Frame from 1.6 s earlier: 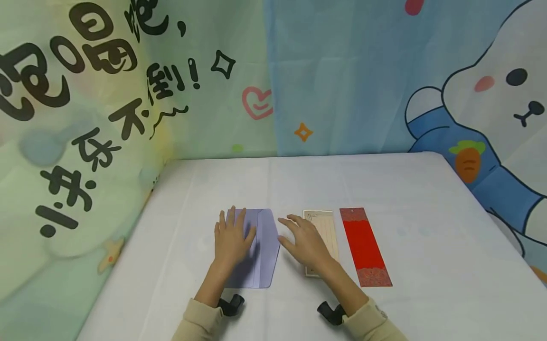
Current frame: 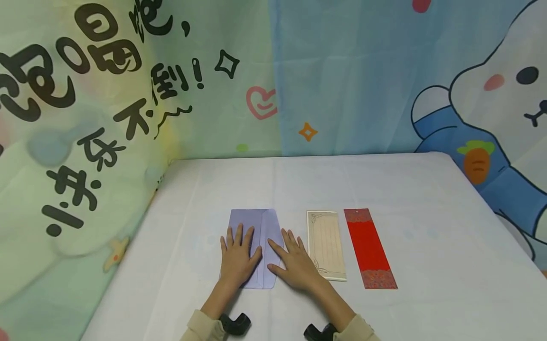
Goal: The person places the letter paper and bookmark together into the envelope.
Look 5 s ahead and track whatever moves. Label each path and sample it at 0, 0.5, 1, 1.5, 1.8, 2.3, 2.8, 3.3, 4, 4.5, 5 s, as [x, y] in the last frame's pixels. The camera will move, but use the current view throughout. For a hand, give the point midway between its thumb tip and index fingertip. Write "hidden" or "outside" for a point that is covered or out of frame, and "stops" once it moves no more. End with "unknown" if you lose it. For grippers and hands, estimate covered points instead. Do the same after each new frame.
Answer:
right hand: [280, 249] [281, 241] [279, 243] [281, 241] [281, 240] [281, 240] [290, 236] [333, 231] [330, 234] stops

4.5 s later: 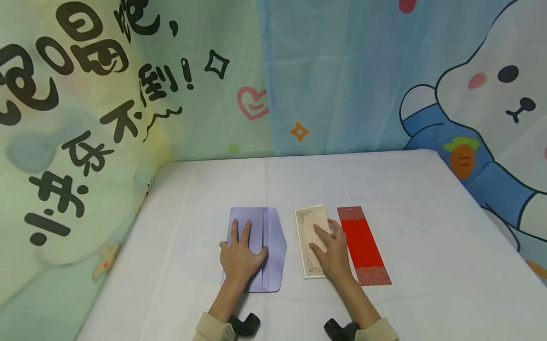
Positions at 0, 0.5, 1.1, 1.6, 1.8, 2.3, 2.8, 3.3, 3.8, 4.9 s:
cream letter paper: [314, 241] [311, 245] [285, 247] [282, 249] [280, 250] [278, 249] [274, 250] [271, 251] [271, 251] [266, 249]
right hand: [322, 232] [324, 235] [300, 237] [298, 241] [294, 242] [293, 242] [284, 243] [280, 243] [290, 243] [279, 244]

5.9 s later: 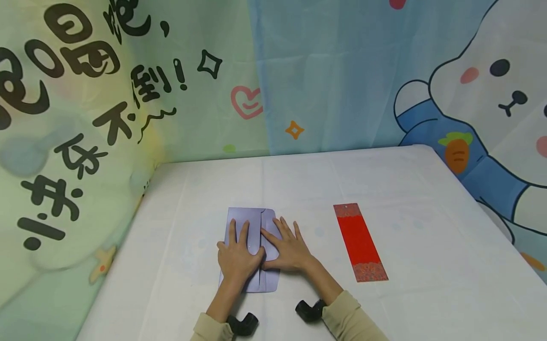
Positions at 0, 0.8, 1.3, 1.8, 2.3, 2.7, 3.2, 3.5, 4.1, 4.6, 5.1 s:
red bookmark: [360, 241] [360, 241] [360, 241] [360, 241] [360, 241] [353, 240] [352, 239] [353, 241] [301, 242] [272, 246] [267, 249]

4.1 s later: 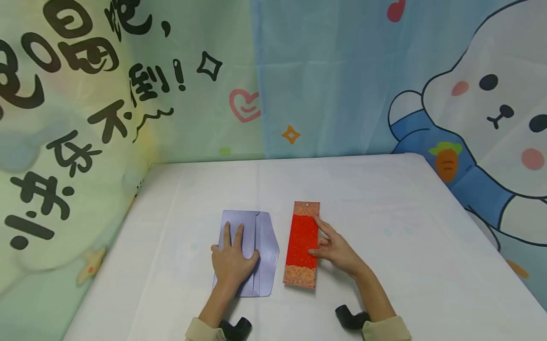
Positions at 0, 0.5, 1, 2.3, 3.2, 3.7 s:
red bookmark: [303, 244] [273, 249] [268, 251] [261, 248] [259, 248] [256, 249]
right hand: [321, 230] [291, 237] [286, 239] [273, 240] [275, 245] [269, 246]

